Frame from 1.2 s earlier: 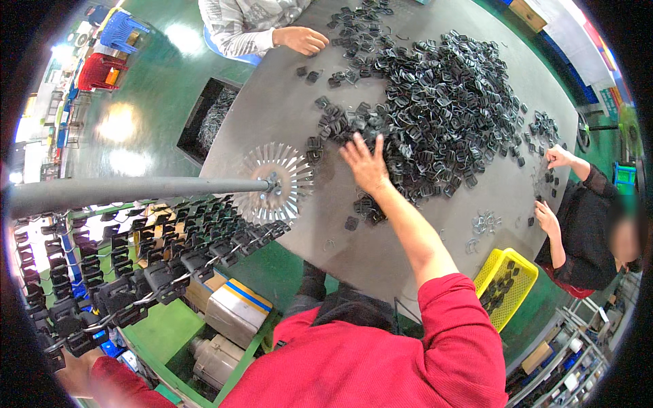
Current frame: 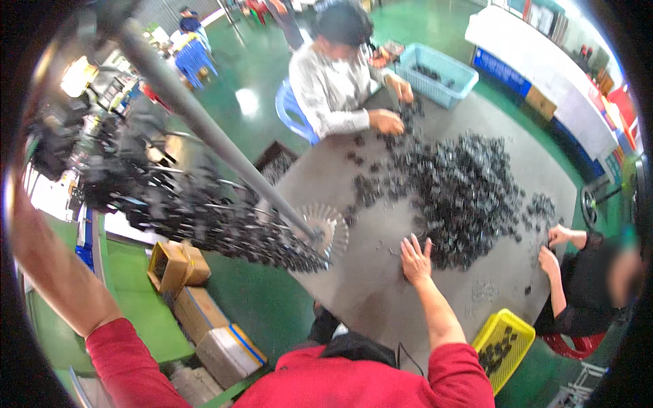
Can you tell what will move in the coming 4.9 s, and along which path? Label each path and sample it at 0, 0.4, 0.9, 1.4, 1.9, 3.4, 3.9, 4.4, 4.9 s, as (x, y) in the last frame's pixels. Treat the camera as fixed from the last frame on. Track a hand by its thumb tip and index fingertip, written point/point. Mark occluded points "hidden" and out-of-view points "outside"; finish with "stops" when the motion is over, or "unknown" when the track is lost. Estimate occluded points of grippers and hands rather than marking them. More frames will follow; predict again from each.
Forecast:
metal rack with spoked discs: hidden (90, 216) (70, 235) (101, 213) (57, 235) (51, 230) (42, 236) (70, 258) (46, 235)
wire string of black buckles: hidden hidden (173, 201) (225, 197) (153, 213) hidden hidden hidden hidden
wire string of black buckles: hidden hidden hidden hidden hidden (73, 270) (71, 264) (129, 298) hidden
right hand: (403, 257)/(401, 242) (410, 137)/(410, 105) (131, 13)/(142, 24) outside (111, 8)/(130, 17) outside (70, 66)/(104, 33) outside/(167, 7) outside

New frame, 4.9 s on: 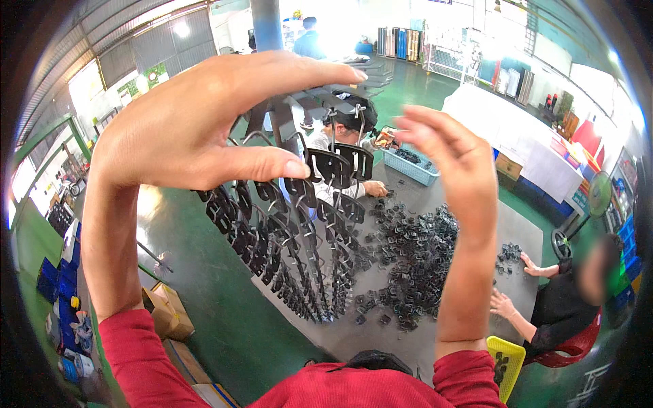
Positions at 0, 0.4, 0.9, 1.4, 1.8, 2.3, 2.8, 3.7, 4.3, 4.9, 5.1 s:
metal rack with spoked discs: (293, 199) (306, 199) (287, 193) (292, 195) (287, 194) (286, 196) (308, 194) (290, 192) (285, 195) (298, 201) (291, 201)
wire string of black buckles: (351, 214) (369, 221) hidden hidden hidden hidden hidden hidden hidden hidden hidden
wire string of black buckles: hidden hidden (344, 211) (379, 218) hidden hidden hidden hidden hidden hidden hidden
wire string of black buckles: hidden hidden hidden hidden (342, 210) (347, 212) (373, 214) hidden hidden hidden hidden
wire string of black buckles: hidden hidden hidden hidden hidden hidden hidden (356, 215) (460, 206) hidden hidden
wire string of black buckles: hidden hidden hidden hidden hidden hidden hidden hidden (347, 207) (400, 220) (457, 209)
left hand: (308, 186)/(347, 84) (312, 178)/(349, 97) (303, 176)/(343, 82) (309, 167)/(339, 94) (303, 171)/(338, 79) (288, 174)/(325, 103) (310, 174)/(348, 109) (296, 189)/(344, 96) (306, 148)/(341, 81) (325, 165)/(358, 93) (310, 162)/(344, 78)
right hand: (425, 139)/(417, 120) (393, 125)/(380, 118) (441, 134)/(438, 118) (415, 121)/(401, 117) (437, 131)/(434, 117) (348, 122)/(338, 120) (382, 127)/(364, 133) (369, 130)/(357, 120) (474, 143)/(478, 136) (439, 127)/(426, 119) (486, 145)/(485, 140)

